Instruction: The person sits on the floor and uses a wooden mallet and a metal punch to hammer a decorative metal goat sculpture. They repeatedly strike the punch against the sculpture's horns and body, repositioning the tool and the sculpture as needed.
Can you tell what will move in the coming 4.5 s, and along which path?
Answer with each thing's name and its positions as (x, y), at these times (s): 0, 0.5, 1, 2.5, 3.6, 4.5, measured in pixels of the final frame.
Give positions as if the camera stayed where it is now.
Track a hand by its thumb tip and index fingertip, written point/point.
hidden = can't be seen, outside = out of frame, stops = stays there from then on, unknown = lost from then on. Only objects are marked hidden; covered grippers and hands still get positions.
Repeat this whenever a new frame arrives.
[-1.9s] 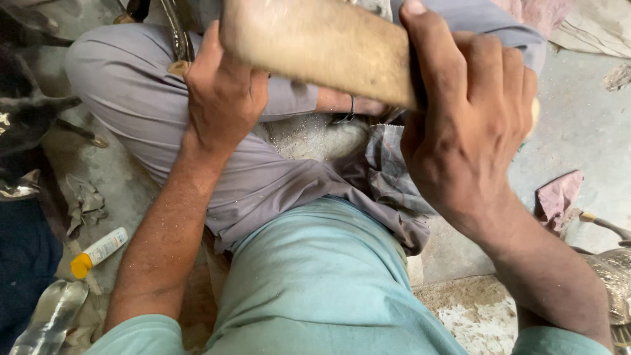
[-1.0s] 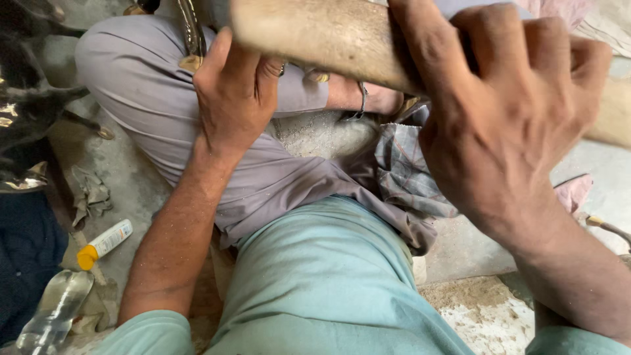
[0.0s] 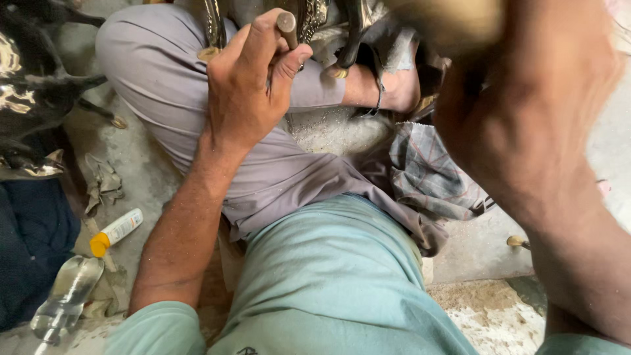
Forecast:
wooden mallet: (468, 22) (453, 44) (441, 73) (401, 158) (424, 173) outside
metal punch: (290, 33) (293, 45) (295, 56) (324, 5) outside outside
engraved metal goat sculpture: (311, 12) (311, 12) (311, 12) outside outside (281, 2)
left hand: (306, 50)/(286, 28) (318, 65)/(297, 44) (319, 71)/(302, 50) (340, 20)/(340, 51) outside (347, 19)/outside
right hand: (506, 57)/outside (491, 65)/outside (501, 94)/(484, 36) (381, 6)/(390, 30) (417, 183)/(437, 144) outside

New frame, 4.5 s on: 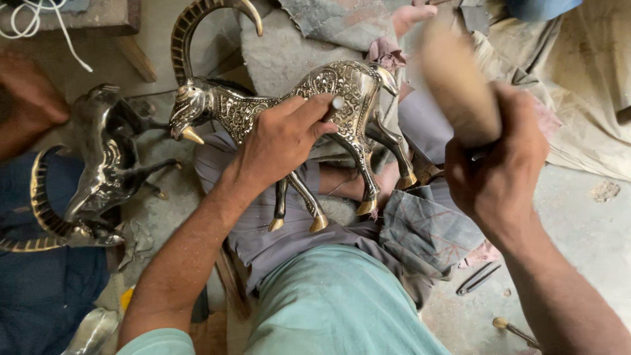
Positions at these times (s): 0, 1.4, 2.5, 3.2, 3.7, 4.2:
wooden mallet: (473, 113) (434, 103) (441, 110) (450, 107) (424, 115) (454, 96)
left hand: (334, 129)/(332, 98) (329, 124)/(329, 98) (330, 128)/(327, 109) (330, 132)/(329, 107) stops
right hand: (471, 126)/(474, 95) (454, 120)/(455, 81) (445, 122)/(455, 91) (455, 125)/(446, 88) (450, 126)/(443, 95) (442, 127)/(445, 96)

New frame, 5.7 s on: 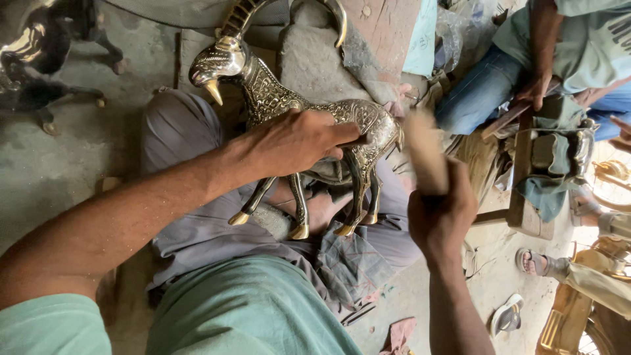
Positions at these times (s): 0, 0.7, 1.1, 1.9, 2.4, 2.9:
wooden mallet: (432, 175) (435, 173) (423, 173) (423, 174) (448, 172) (416, 173)
metal punch: (355, 141) (348, 145) (346, 144) (348, 144) (348, 137) (338, 132)
left hand: (342, 150)/(346, 138) (340, 151)/(345, 140) (337, 148)/(346, 140) (340, 154)/(344, 141) (338, 157)/(338, 135) (333, 148)/(334, 129)
right hand: (422, 187)/(440, 158) (419, 183)/(445, 157) (418, 182)/(438, 156) (418, 185)/(437, 157) (427, 187)/(439, 160) (426, 185)/(427, 156)

